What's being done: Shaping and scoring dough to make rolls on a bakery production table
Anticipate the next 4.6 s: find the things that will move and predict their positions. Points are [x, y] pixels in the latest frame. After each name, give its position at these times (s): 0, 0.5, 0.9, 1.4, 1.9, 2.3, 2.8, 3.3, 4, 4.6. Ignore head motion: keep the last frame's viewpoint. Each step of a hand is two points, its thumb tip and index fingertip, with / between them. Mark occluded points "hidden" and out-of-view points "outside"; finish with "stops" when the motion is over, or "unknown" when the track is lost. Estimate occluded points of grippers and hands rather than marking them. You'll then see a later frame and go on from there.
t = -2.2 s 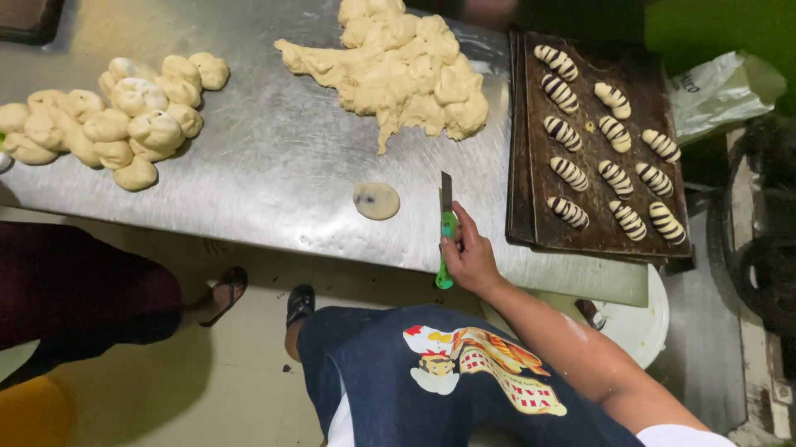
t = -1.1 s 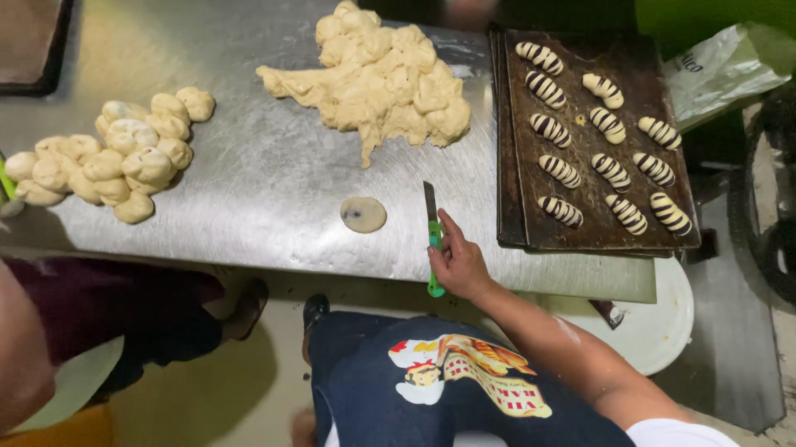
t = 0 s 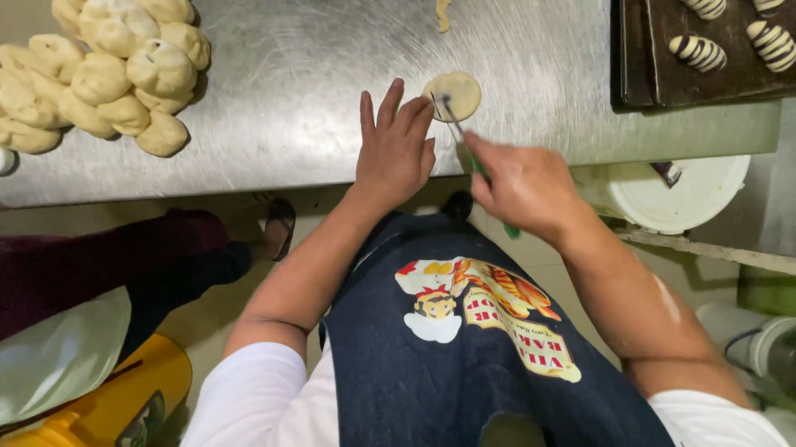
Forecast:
green utility knife: [473, 159] [474, 147] [485, 131] [525, 150] [567, 77] stops
dark-filled dough piece: [453, 96] [457, 93] [460, 92] [465, 90] [449, 95] [451, 118] [443, 109] stops
left hand: [430, 140]/[432, 102] [453, 123]/[446, 99] [465, 115]/[454, 88] [472, 115]/[460, 83] [450, 132]/[432, 75] [443, 140]/[441, 101] [450, 125]/[440, 100] [442, 132]/[436, 105] [436, 128]/[425, 94] [444, 132]/[431, 101]
right hand: [475, 171]/[462, 126] [491, 176]/[478, 134] [507, 163]/[492, 118] [542, 163]/[526, 123] [464, 118]/[462, 76] [462, 145]/[459, 105] [453, 122]/[449, 88] [450, 137]/[450, 97] [455, 123]/[459, 78] [462, 114]/[464, 90]

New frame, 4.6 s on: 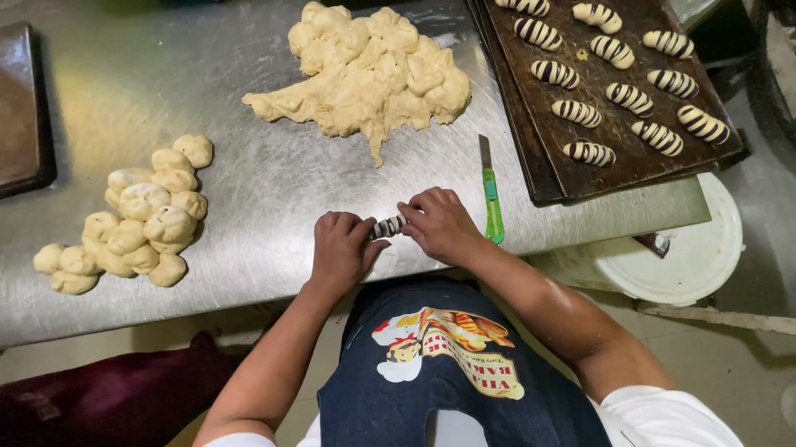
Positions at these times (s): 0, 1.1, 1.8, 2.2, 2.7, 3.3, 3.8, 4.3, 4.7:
dark-filled dough piece: [388, 227] [395, 230] [396, 227] [389, 231] [405, 214] outside outside stops
lightly striped dough roll: [597, 16] [597, 16] [597, 16] [597, 16] [597, 16] [597, 16] outside [588, 5] [586, 12]
left hand: [388, 243]/[374, 221] [395, 242]/[383, 214] [399, 238]/[385, 214] [387, 245]/[367, 206] [378, 225]/[352, 193] [374, 210]/[344, 186] [368, 211]/[340, 193] [349, 205]/[328, 192] [202, 155]/[190, 128]
right hand: [399, 228]/[400, 209] [402, 239]/[399, 210] [402, 234]/[404, 217] [398, 245]/[397, 213] [412, 215]/[412, 200] outside [591, 12]/outside unknown

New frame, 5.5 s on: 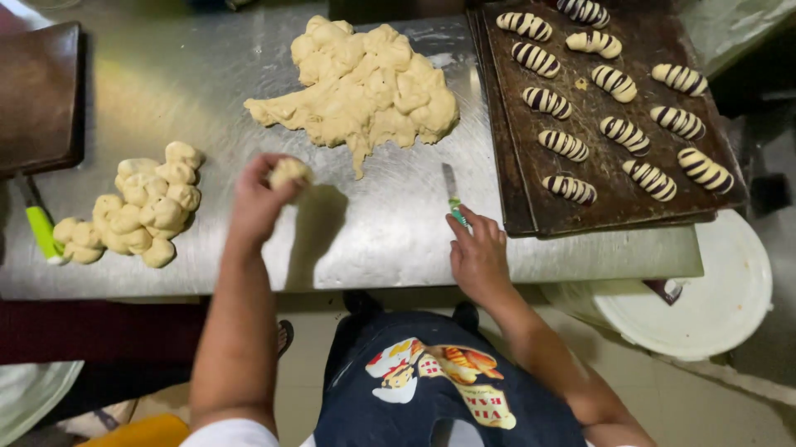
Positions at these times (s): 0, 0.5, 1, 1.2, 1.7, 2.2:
green utility knife: [456, 214] [450, 219] outside [708, 229] [551, 273] [591, 266]
pale filled dough piece: [289, 175] [367, 227] stops
left hand: [306, 180]/[292, 159] [392, 250]/[365, 217] stops
right hand: [454, 244]/[447, 219] [472, 254]/[456, 220] [763, 325]/[755, 261] [694, 267]/[659, 215] [564, 276]/[538, 267] [606, 279]/[581, 286]

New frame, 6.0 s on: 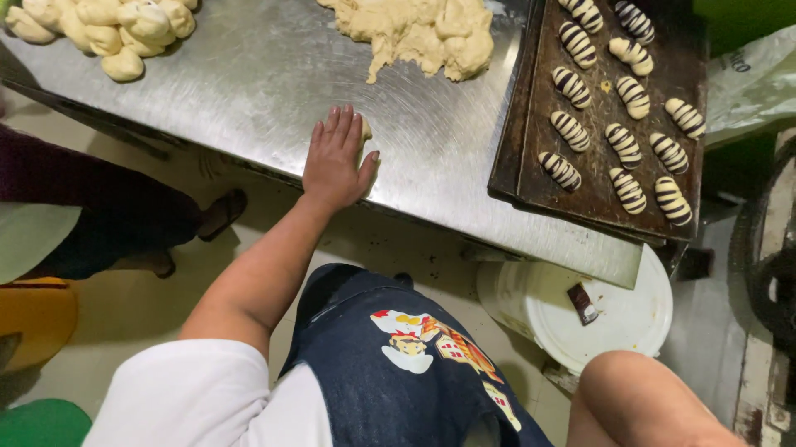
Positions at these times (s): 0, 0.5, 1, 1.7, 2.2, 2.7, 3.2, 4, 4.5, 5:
green utility knife: hidden hidden [537, 182] [499, 164] [463, 203] [461, 165] [418, 173] [335, 170] [349, 171] [355, 163]
pale filled dough piece: [358, 130] [359, 133] [365, 135] [363, 134] [365, 138] [357, 133] [348, 128] [333, 129] [339, 128] [347, 136]
left hand: [376, 156]/[358, 118] [377, 156]/[359, 119] [384, 164]/[364, 124] [388, 170]/[361, 126] [388, 179]/[367, 128] [397, 154]/[385, 105] [363, 124]/[349, 69] [311, 161]/[316, 136] [322, 162]/[324, 135] [344, 156]/[340, 122]

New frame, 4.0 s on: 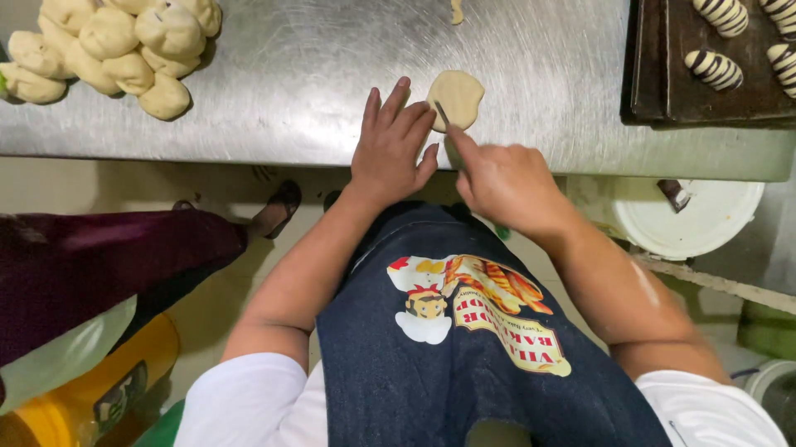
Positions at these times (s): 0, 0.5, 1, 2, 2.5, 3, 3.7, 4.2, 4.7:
green utility knife: [460, 147] [479, 143] [479, 131] [584, 95] stops
pale filled dough piece: [454, 99] [457, 95] [464, 101] [452, 103] [454, 105] [452, 101] [458, 127] [459, 112] [566, 39]
left hand: [435, 145]/[433, 114] [444, 141]/[437, 108] [462, 126]/[449, 85] [449, 141]/[430, 78] [442, 130]/[444, 87] [445, 118]/[439, 89] [438, 152]/[431, 115] [437, 153]/[434, 104] [445, 113]/[424, 50]
right hand: [469, 177]/[453, 129] [489, 181]/[475, 130] [491, 170]/[481, 120] [456, 139]/[451, 71] [454, 131]/[454, 90] [455, 117]/[452, 78] [452, 147]/[461, 95] [458, 146]/[463, 85] [541, 76]/[549, 50]

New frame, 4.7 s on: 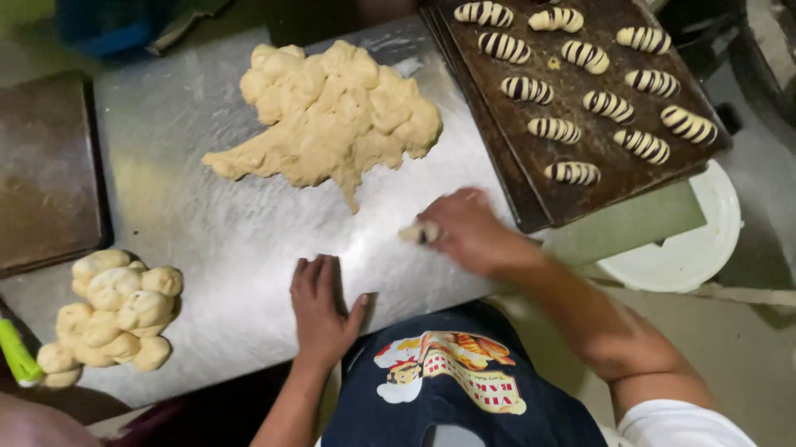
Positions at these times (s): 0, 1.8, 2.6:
green utility knife: [478, 235] [478, 235] [409, 258]
pale filled dough piece: [420, 232] hidden [602, 35]
left hand: [366, 295]/[331, 259] [309, 276]/[282, 259] [165, 286]/[145, 284]
right hand: [427, 245]/[425, 224] [483, 164]/[485, 143] [434, 284]/[437, 292]

